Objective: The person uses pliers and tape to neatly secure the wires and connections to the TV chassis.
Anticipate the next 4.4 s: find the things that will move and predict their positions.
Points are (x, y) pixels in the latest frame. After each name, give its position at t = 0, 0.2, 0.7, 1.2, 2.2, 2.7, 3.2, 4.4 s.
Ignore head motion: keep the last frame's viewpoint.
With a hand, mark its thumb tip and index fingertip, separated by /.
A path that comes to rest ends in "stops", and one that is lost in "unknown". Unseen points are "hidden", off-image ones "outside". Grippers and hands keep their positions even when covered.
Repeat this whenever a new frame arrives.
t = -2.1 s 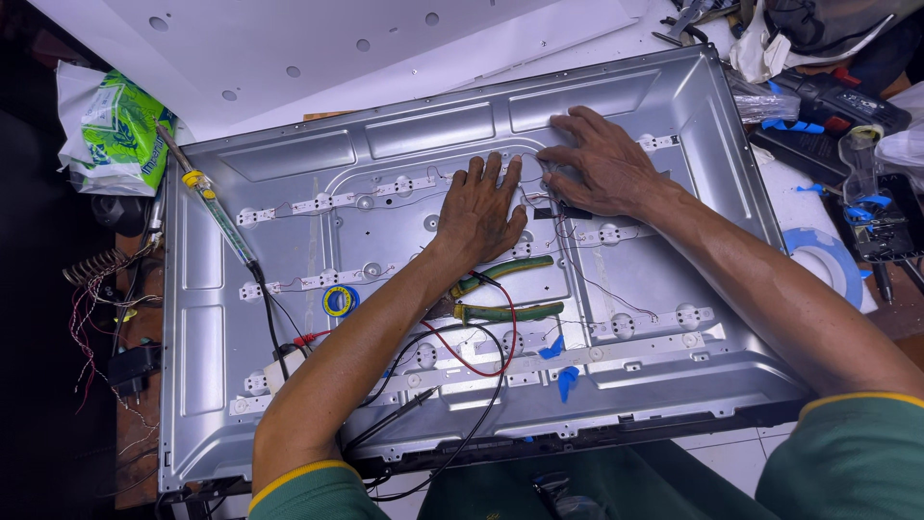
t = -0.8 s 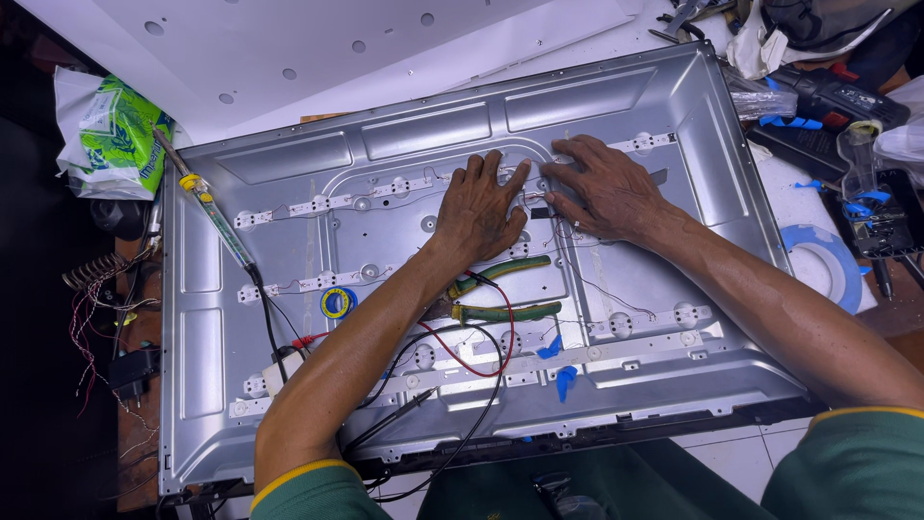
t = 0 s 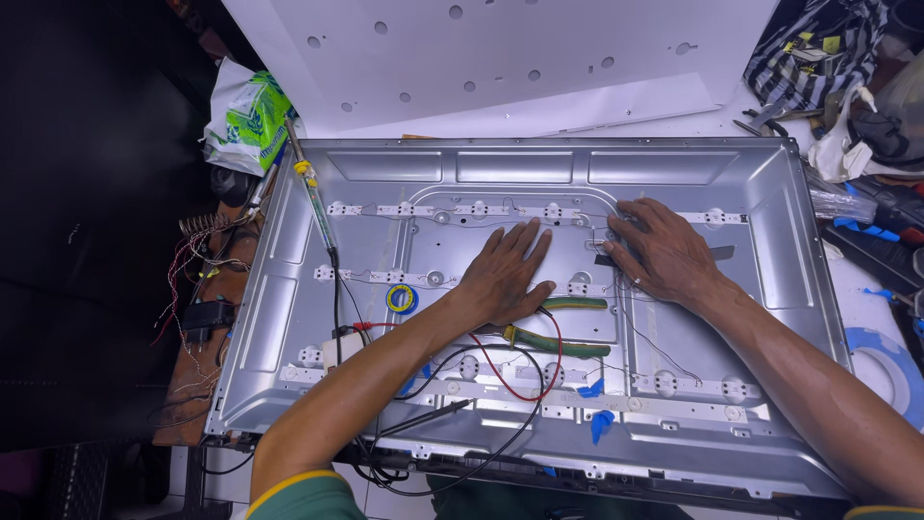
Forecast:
green and yellow pliers: (537, 328) (537, 328) (537, 328) (537, 328) (537, 328) (530, 323) (551, 300) (563, 245)
red test probe with lead: (543, 309) (543, 309) (543, 309) (543, 309) (534, 299) (507, 314) (517, 342) (536, 329)
left hand: (550, 286)/(547, 235) (551, 284)/(543, 235) (551, 287)/(543, 234) (551, 287)/(544, 229) (555, 294)/(546, 280) (502, 324)/(505, 314) (508, 342)/(508, 335) (520, 331)/(526, 324)
right hand: (610, 245)/(609, 222) (610, 245)/(613, 226) (607, 248)/(613, 222) (605, 244)/(611, 212) (669, 243)/(668, 215) (550, 359)/(552, 322) (570, 313)/(583, 308) (584, 269)/(601, 272)

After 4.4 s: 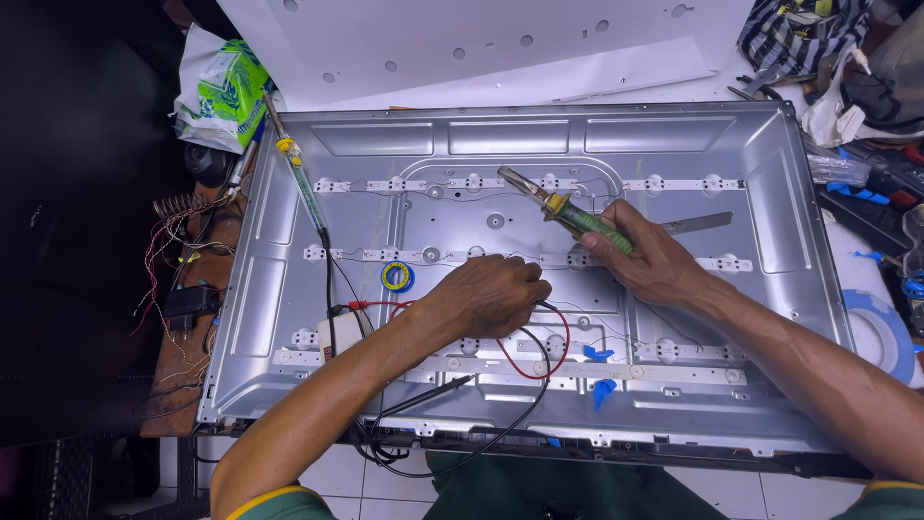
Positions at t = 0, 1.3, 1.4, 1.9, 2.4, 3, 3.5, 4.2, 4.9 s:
green and yellow pliers: (567, 214) (479, 225) (480, 224) (491, 219) (492, 220) (482, 221) stops
soldering iron with yellow collar: (300, 175) (300, 175) (300, 175) (300, 175) (296, 168) (248, 190) (196, 237) (75, 225) (136, 254)
red test probe with lead: (540, 302) (511, 299) stops
left hand: (526, 303)/(531, 296) (490, 347)/(527, 323) (485, 333)/(512, 309) (395, 220)/(364, 204) (326, 212)/(289, 189) (241, 240)/(216, 207) (160, 310)/(128, 290) (218, 262)/(227, 251) (242, 253)/(240, 242)
right hand: (590, 237)/(606, 240) (495, 249)/(496, 223) (497, 247)/(498, 220) (508, 244)/(511, 219) (507, 245)/(509, 219) (468, 244)/(469, 210) (207, 300)/(167, 275) (77, 244)/(57, 228) (155, 285)/(117, 275)

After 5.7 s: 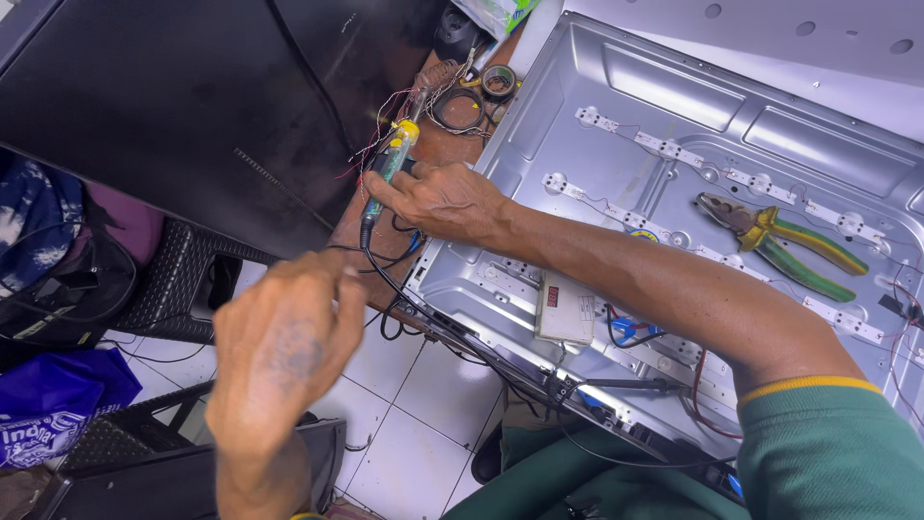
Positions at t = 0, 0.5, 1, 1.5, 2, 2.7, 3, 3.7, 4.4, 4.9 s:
soldering iron with yellow collar: (396, 156) (401, 138) (411, 138) (415, 151) (414, 140) (417, 127) (415, 134) (457, 164) stops
tangle of red and white scrap wires: (384, 124) (384, 124) (384, 124) (384, 124) (397, 118) (432, 145) (445, 147) (440, 155) stops
left hand: (349, 275)/(334, 307) (440, 315)/(420, 338) (467, 298)/(452, 323) (430, 232)/(423, 235) (402, 197)/(385, 193) (403, 182)/(380, 160) (399, 189)/(378, 163) (709, 279)/(708, 221) (791, 375)/(809, 320) (802, 373)/(807, 324)
right hand: (406, 194)/(370, 178) (406, 161)/(380, 154) (411, 176)/(388, 156) (456, 122)/(466, 123) (460, 117)/(455, 98) (443, 173)/(466, 164) (476, 181)/(494, 167) (787, 323)/(795, 307) outside outside

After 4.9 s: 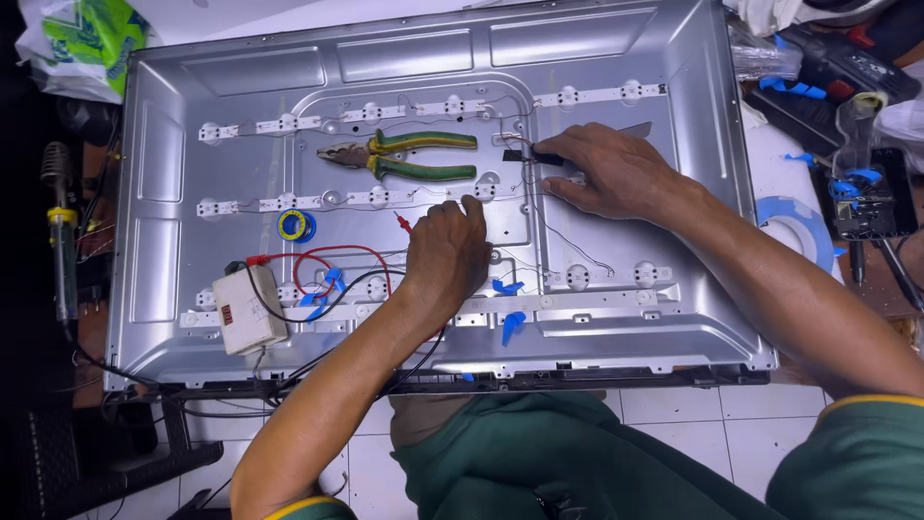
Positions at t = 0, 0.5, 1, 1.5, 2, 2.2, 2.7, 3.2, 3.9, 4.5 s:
thin backlight wires with small connector: (517, 139) (517, 139) (517, 139) (517, 139) (516, 129) (531, 136) (553, 137) (546, 139) (536, 138) (533, 139)
left hand: (480, 247)/(460, 206) (480, 257)/(464, 206) (475, 264)/(462, 212) (490, 275)/(468, 221) (492, 263)/(471, 228) (501, 251)/(484, 220) (518, 148)/(536, 129) (535, 134)/(534, 133) (537, 143)/(538, 134) (533, 158)/(538, 137)
right hand: (548, 178)/(540, 146) (491, 407)/(502, 388) outside (508, 155)/(514, 125) (512, 139)/(517, 125) (552, 128)/(560, 114) (580, 134)/(584, 121) (549, 162)/(544, 134) (574, 158)/(563, 130) (569, 152)/(567, 137)

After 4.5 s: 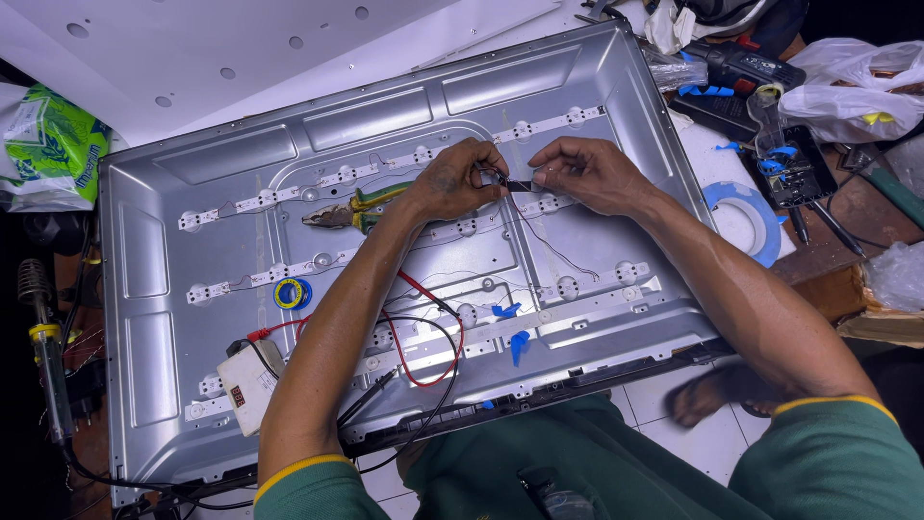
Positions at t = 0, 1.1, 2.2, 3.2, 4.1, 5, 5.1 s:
thin backlight wires with small connector: (502, 175) (521, 165) (522, 160) (495, 171) stops
left hand: (506, 191)/(506, 172) (523, 171)/(521, 167) (524, 160)/(530, 152) (325, 296)/(322, 283) (423, 285)/(418, 275) (423, 289)/(421, 268) (424, 287)/(421, 268)
right hand: (537, 180)/(532, 168) (561, 139)/(559, 126) (547, 165)/(546, 126) (300, 275)/(285, 259) (422, 263)/(428, 256) (470, 233)/(459, 230) (469, 233)/(460, 230)

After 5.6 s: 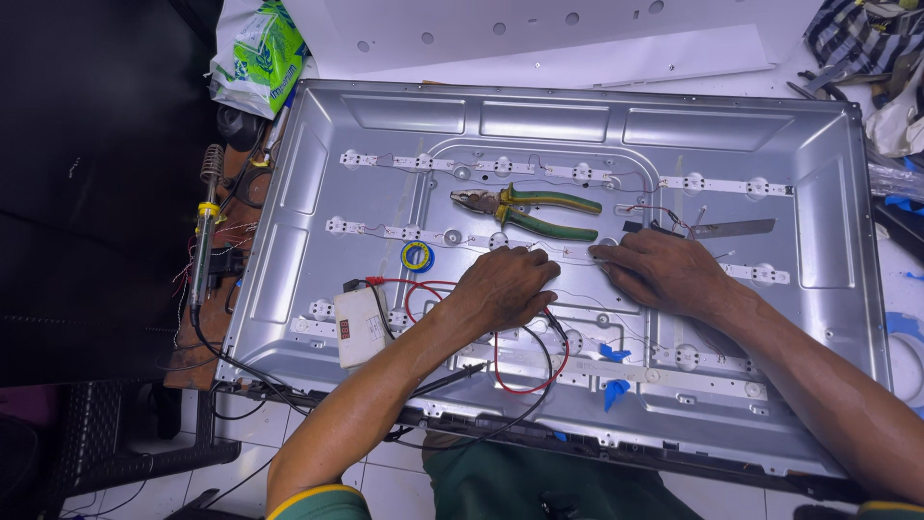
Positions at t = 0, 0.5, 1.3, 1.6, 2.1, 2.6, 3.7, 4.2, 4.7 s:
thin backlight wires with small connector: (653, 209) (653, 209) (661, 214) (661, 212) (680, 218) (685, 216) (693, 219) (709, 218) (715, 217)
left hand: (548, 296)/(548, 274) (546, 297)/(548, 275) (551, 284)/(557, 266) (606, 228)/(624, 207) (678, 218)/(680, 215) (678, 219)/(681, 215) (691, 229)/(687, 221) (706, 241)/(707, 235) (718, 231)/(713, 225)
right hand: (608, 262)/(595, 252) (607, 261)/(596, 251) (730, 216)/(719, 200) (727, 234)/(711, 214) (714, 225)/(708, 218) (727, 213)/(720, 209) (782, 186)/(777, 179) (748, 236)/(744, 236) (752, 256)/(746, 253)

